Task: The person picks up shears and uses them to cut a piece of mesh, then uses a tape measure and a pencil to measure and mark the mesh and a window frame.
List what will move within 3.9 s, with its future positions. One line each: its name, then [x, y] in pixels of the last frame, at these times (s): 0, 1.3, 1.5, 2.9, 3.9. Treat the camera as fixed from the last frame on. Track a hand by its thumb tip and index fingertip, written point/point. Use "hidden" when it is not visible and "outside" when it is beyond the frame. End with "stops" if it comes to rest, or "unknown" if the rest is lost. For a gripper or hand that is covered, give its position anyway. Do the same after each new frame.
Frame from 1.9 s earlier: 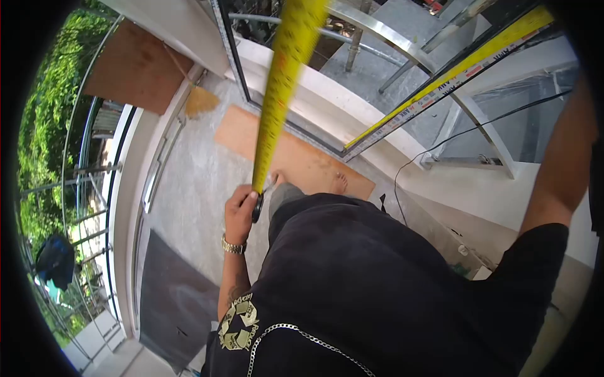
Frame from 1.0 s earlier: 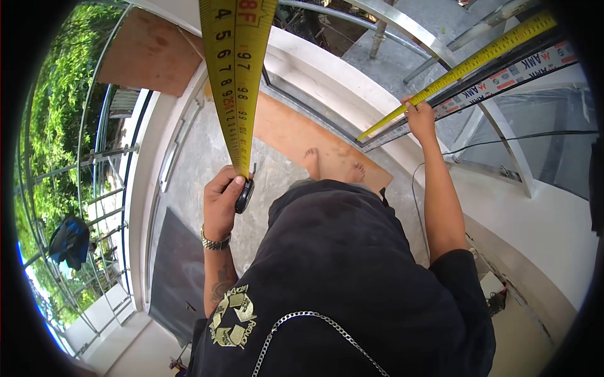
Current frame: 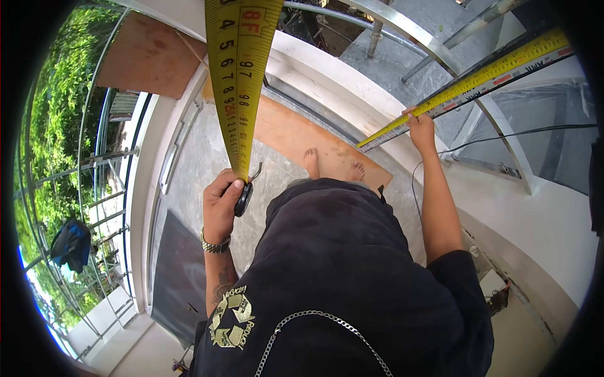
yellow tape measure with black case: [243, 199] [102, 200] [66, 251] hidden [223, 297]
right hand: [409, 114]/[405, 113] [410, 107]/[406, 106] [410, 104]/[407, 102] [411, 104]/[407, 103] [229, 166]/[229, 166]

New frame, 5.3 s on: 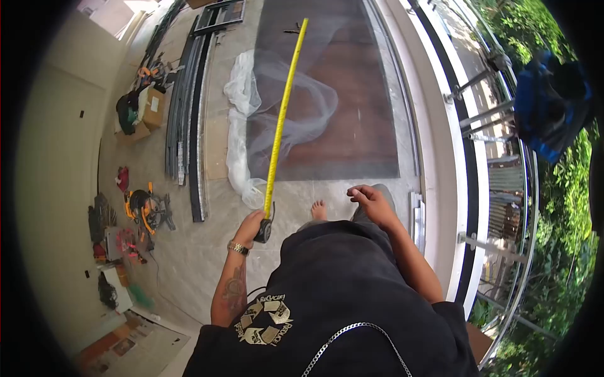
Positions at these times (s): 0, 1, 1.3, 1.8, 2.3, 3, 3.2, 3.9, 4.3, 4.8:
yellow tape measure with black case: [264, 230] [340, 59] [347, 26] [325, 9] [308, 8] [275, 28] [262, 47] [223, 82] [206, 80] [199, 79]
short pale pencil: [354, 192] hidden hidden hidden hidden hidden hidden hidden [310, 169] [254, 179]
left hand: [264, 214]/[269, 217] [321, 73]/[316, 79] [293, 77]/[291, 78] [330, 89]/[329, 92] [362, 69]/[366, 72] [364, 117]/[358, 121] [342, 162]/[338, 164] [356, 141]/[355, 138] [309, 167]/[309, 164] [252, 179]/[255, 177]
right hand: [353, 192]/[349, 193] [323, 56]/[326, 66] [330, 23]/[334, 31] [315, 13]/[321, 15] [303, 13]/[308, 13] [279, 32]/[283, 32] [264, 48]/[268, 48] [225, 85]/[228, 83] [205, 89]/[208, 86] [200, 85]/[202, 82]

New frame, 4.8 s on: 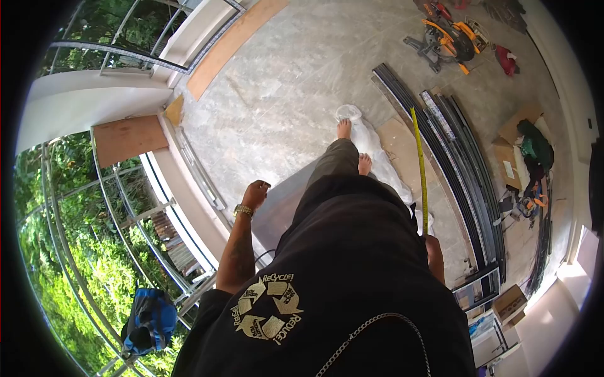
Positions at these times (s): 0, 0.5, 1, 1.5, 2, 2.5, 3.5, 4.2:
yellow tape measure with black case: [424, 243] [423, 244] [413, 250] [406, 249] [391, 182] [400, 221] [398, 332] [392, 363]
short pale pencil: [267, 185] [264, 211] [258, 210] [254, 217] [250, 225] [257, 239] hidden hidden
left hand: [266, 185]/[270, 186] [264, 211]/[267, 212] [257, 213]/[261, 213] [257, 255]/[261, 255] [249, 227]/[254, 226] [257, 238]/[262, 238] [381, 276]/[379, 278] [321, 293]/[320, 291]
right hand: [421, 236]/[418, 240] [422, 235]/[419, 238] [412, 239]/[409, 244] [402, 256]/[399, 258] [394, 268]/[391, 270] [398, 259]/[395, 261] [400, 326]/[397, 328] [393, 357]/[391, 357]

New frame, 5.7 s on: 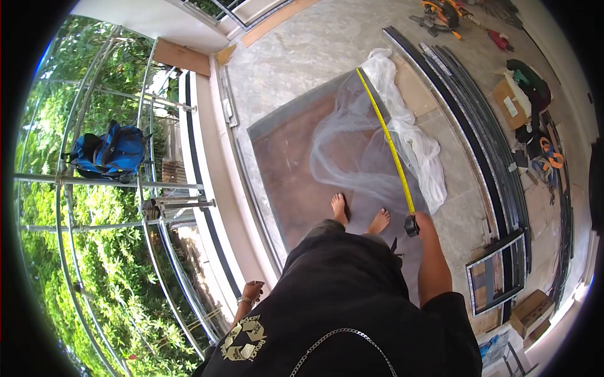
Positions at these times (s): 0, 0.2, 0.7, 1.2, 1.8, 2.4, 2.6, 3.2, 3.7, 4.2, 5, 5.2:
yellow tape measure with black case: [412, 226] [411, 227] [417, 237] [412, 244] [403, 240] [411, 314] [416, 357] [440, 315] [433, 314] [431, 300] [429, 279] [430, 278]
short pale pencil: hidden hidden hidden [316, 225] hidden hidden hidden hidden hidden hidden [349, 307] [363, 306]
left hand: [260, 283]/[263, 283] [261, 277]/[264, 276] [262, 272]/[265, 272] [315, 229]/[320, 227] [403, 198]/[402, 193] [393, 214]/[390, 201] [391, 217]/[389, 205] [399, 275]/[398, 273] [368, 289]/[369, 288] [358, 294]/[362, 293] [348, 307]/[352, 305] [351, 308]/[354, 305]
right hand: [411, 214]/[409, 217] [410, 216]/[408, 219] [415, 226]/[414, 228] [411, 232]/[408, 234] [403, 230]/[399, 231] [417, 299]/[414, 302] [421, 343]/[418, 344] [443, 306]/[439, 307] [436, 306]/[434, 306] [433, 292]/[432, 292] [430, 273]/[429, 273] [431, 273]/[430, 273]

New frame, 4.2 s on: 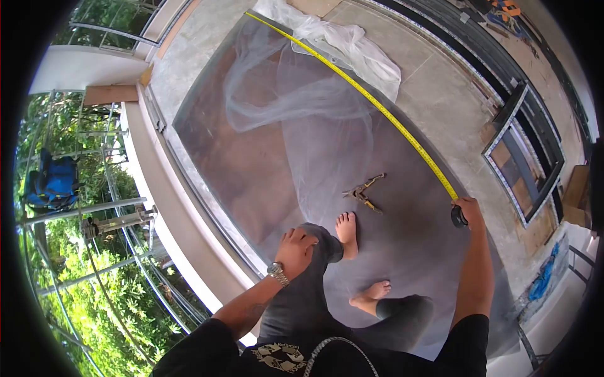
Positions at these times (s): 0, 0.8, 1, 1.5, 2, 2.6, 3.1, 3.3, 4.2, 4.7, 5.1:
yellow tape measure with black case: [459, 216] [442, 196] [442, 195] [445, 196] [447, 200] [450, 204] [475, 246] [474, 245] stops
short pale pencil: hidden [309, 276] [339, 267] [397, 245] [407, 209] hidden hidden hidden hidden [423, 213] [420, 211]
left hand: [307, 244]/[315, 241] [308, 276]/[312, 270] [312, 277]/[316, 269] [392, 243]/[398, 239] [410, 210]/[407, 210] [441, 177]/[439, 181] [436, 173]/[433, 177] [435, 175]/[431, 179] [408, 212]/[409, 207] [424, 214]/[425, 212] [421, 211]/[423, 211]
right hand: [455, 202]/[453, 204] [438, 186]/[437, 188] [439, 185]/[438, 187] [446, 187]/[447, 187] [446, 189]/[447, 191] [449, 193]/[449, 196] [474, 237]/[475, 239] [475, 237]/[475, 238] [470, 235]/[471, 235] stops

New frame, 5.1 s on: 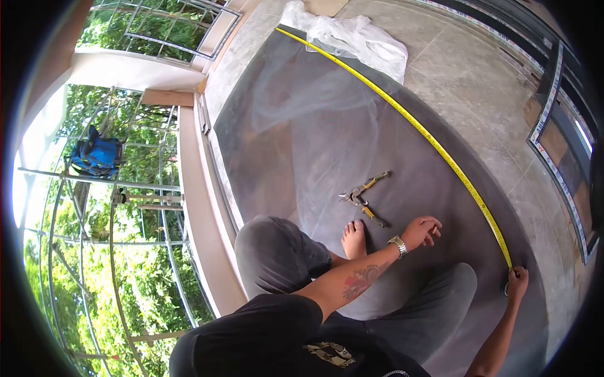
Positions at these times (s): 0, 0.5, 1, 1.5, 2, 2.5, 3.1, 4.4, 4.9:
short pale pencil: [433, 226] [444, 218] [442, 214] [441, 210] [451, 212] [477, 206] [476, 208] stops
left hand: [433, 226]/[438, 226] [447, 220]/[448, 218] [444, 217]/[446, 215] [444, 214]/[447, 212] [456, 213]/[457, 213] [479, 208]/[479, 207] stops

